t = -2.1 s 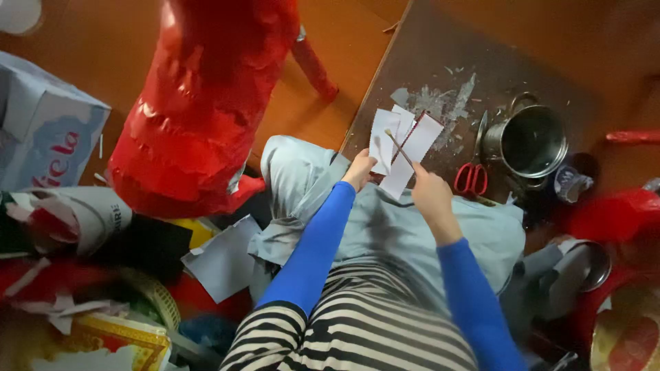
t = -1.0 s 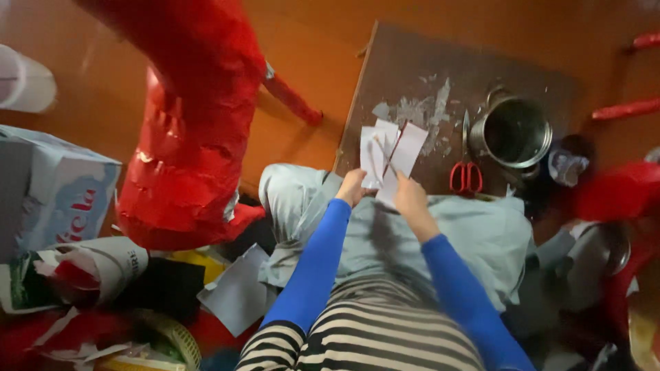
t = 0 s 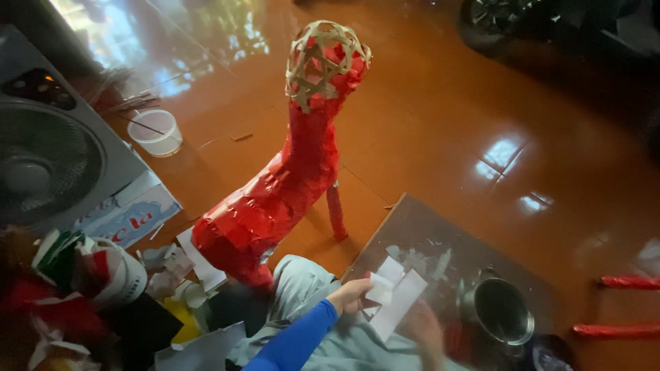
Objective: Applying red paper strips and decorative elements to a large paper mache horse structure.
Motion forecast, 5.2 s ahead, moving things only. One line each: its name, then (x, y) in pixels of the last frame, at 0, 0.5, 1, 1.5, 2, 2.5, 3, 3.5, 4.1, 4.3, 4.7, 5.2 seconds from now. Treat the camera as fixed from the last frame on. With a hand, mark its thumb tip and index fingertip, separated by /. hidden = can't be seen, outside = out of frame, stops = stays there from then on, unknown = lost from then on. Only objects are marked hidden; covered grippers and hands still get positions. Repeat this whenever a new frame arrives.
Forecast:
red paper strip with white back: (379, 289) (382, 280) (348, 240) (325, 111) (331, 101) (328, 108) (332, 106) (323, 102) (290, 85) stops
left hand: (375, 284)/(385, 280) (369, 280)/(368, 262) (329, 237)/(338, 227) (282, 95)/(291, 91) (307, 76)/(316, 76) (315, 80)/(321, 73) (301, 90)/(307, 82) (292, 75)/(322, 80) (278, 83)/(309, 79) (283, 83)/(310, 84) (266, 102)/(283, 94) (355, 262)/(363, 264)
right hand: (419, 323)/(422, 309) (391, 287)/(395, 282) (375, 261)/(373, 254) (366, 129)/(364, 122) (362, 106)/(362, 110) (355, 104)/(355, 106) (365, 112)/(364, 108) (360, 94)/(353, 104) (335, 128)/(347, 106) (316, 134)/(335, 105) (360, 160)/(368, 146) (383, 285)/(381, 281)

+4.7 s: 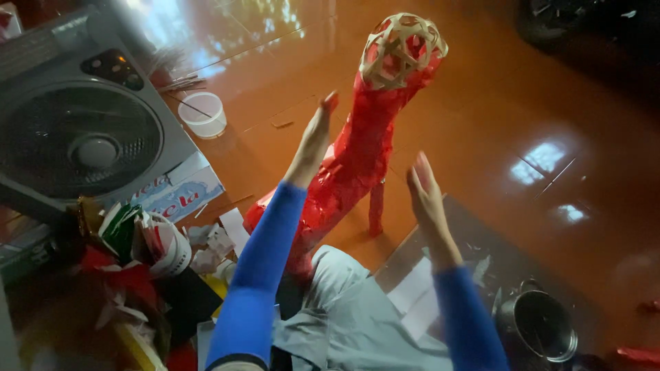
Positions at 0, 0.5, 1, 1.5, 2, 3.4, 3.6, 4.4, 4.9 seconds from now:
thin glue brush: hidden hidden (530, 355) (531, 361) outside (415, 317) (418, 310) (420, 282) (398, 335)
red paper strip with white back: hidden (412, 280) (412, 280) (410, 283) (423, 280) (425, 271) (419, 275) (418, 274) (413, 280)
left hand: (323, 106)/(338, 97) (392, 276)/(400, 279) (395, 289)/(400, 293) (401, 302)/(390, 285) (396, 299)/(391, 283) (403, 295)/(394, 293) (399, 297)/(395, 297) (399, 298)/(393, 297) (390, 297)/(396, 301)
right hand: (411, 172)/(419, 157) (414, 299)/(411, 295) (415, 331)/(413, 325) (512, 369)/(531, 369) outside (424, 353)/(423, 336) (426, 347)/(427, 329) (422, 320)/(422, 303) outside/(405, 354)

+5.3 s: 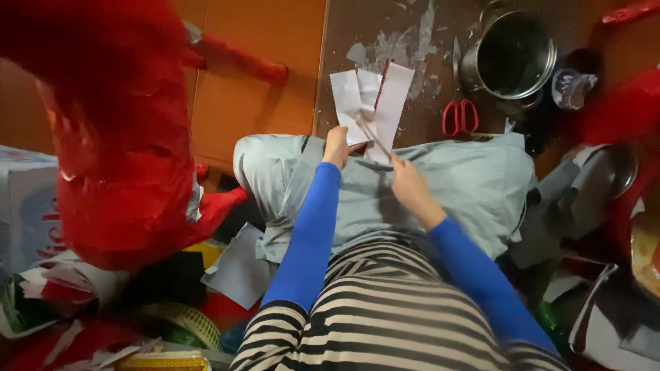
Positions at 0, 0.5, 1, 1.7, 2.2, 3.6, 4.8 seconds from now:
thin glue brush: (375, 139) (498, 87) hidden hidden hidden (475, 73) (475, 73)
red paper strip with white back: (349, 106) (350, 120) (346, 131) (80, 36) outside outside hidden
left hand: (347, 126)/(352, 122) (344, 133)/(346, 130) (329, 123)/(335, 123) outside outside outside outside
right hand: (402, 175)/(396, 153) (504, 102)/(499, 97) (353, 146)/(345, 133) (197, 47)/(179, 28) outside outside (334, 101)/(334, 107)

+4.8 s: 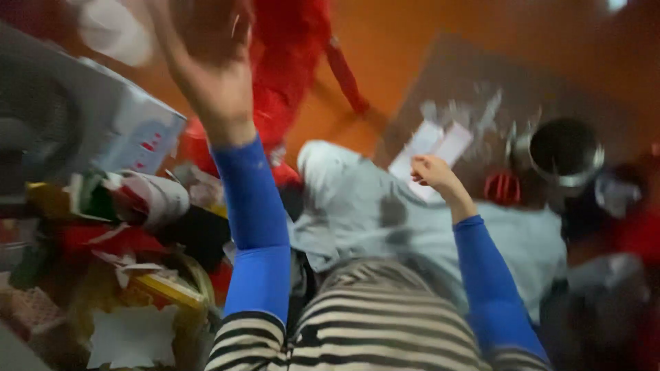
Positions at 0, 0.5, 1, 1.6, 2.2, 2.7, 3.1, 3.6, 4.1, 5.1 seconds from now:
thin glue brush: (576, 173) (576, 173) (576, 173) (600, 170) (517, 164) (454, 160) (441, 218) (470, 165) (456, 163) hidden
red paper strip with white back: (443, 155) (443, 155) (452, 164) (425, 166) (428, 167) (425, 168) (425, 167) (426, 170) (421, 170) (416, 198)
left hand: (203, 26)/(233, 0) (400, 187)/(407, 190) (419, 183)/(422, 192) (413, 186)/(416, 179) (419, 186)/(418, 172) (416, 195)/(416, 171) (413, 187)/(418, 186) (411, 190)/(414, 183) (413, 188)/(416, 169) (411, 177)/(424, 177)
right hand: (415, 156)/(411, 162) (420, 194)/(433, 186) (428, 194)/(433, 185) (578, 206)/(579, 199) (496, 202)/(490, 197) (456, 199)/(453, 187) (446, 261)/(442, 253) (454, 210)/(454, 188) (451, 193)/(450, 176) (432, 204)/(431, 200)

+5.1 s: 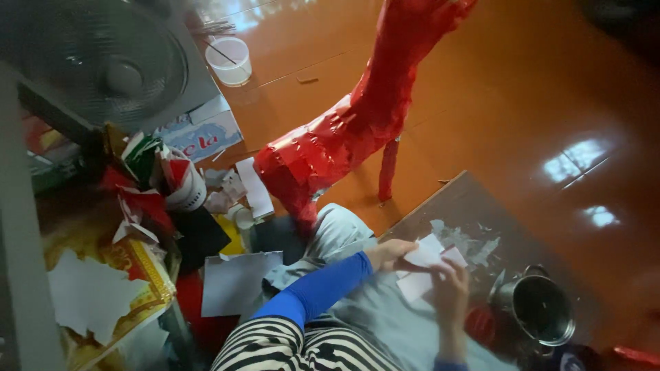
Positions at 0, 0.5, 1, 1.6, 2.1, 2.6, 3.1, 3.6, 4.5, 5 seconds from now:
red paper mache horse: (361, 124) (361, 124) (361, 124) (361, 124) (361, 124) (361, 124) (361, 124) (361, 124) (361, 124) (377, 115)
red paper strip with white back: (426, 256) (417, 221) (431, 70) outside outside outside (475, 4) outside outside outside
left hand: (419, 245)/(429, 252) (412, 206)/(420, 202) (365, 26)/(375, 20) outside outside outside outside outside outside/(374, 13) (295, 220)/(303, 212)
right hand: (434, 269)/(435, 265) (436, 225)/(448, 200) (488, 124)/(486, 119) (520, 25)/(529, 1) (502, 36)/(499, 23) (508, 37)/(494, 42) (493, 42)/(479, 33) (519, 45)/(520, 39) (477, 52)/(462, 58) (391, 150)/(391, 130)

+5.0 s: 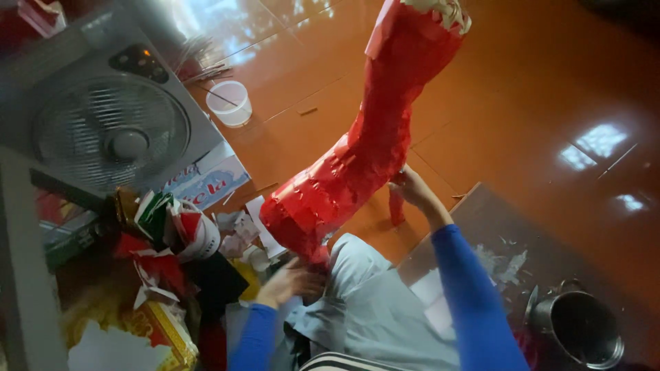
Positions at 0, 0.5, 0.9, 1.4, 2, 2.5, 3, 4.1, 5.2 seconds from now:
red paper mache horse: (366, 155) (427, 143) (395, 147) (366, 127) (353, 123) stops
thin glue brush: hidden hidden hidden (595, 367) (595, 367) (612, 365) (554, 325) (448, 354) (588, 330)
red paper strip with white back: (472, 303) (472, 303) (472, 303) (472, 303) (483, 293) (502, 305) (475, 287) (466, 288) (473, 291)
left hand: (301, 265)/(308, 255) (369, 214)/(364, 196) (358, 207)/(356, 199) (352, 209)/(336, 181) (445, 317)/(431, 300) (442, 308)/(442, 300) (438, 310)/(440, 301) (434, 306)/(437, 309) (449, 302)/(457, 306)
right hand: (388, 183)/(385, 163) (412, 192)/(408, 188) (408, 241)/(407, 231) (424, 321)/(422, 312) (484, 364)/(486, 352) outside (544, 370)/(536, 358) outside (567, 357)/(576, 349)

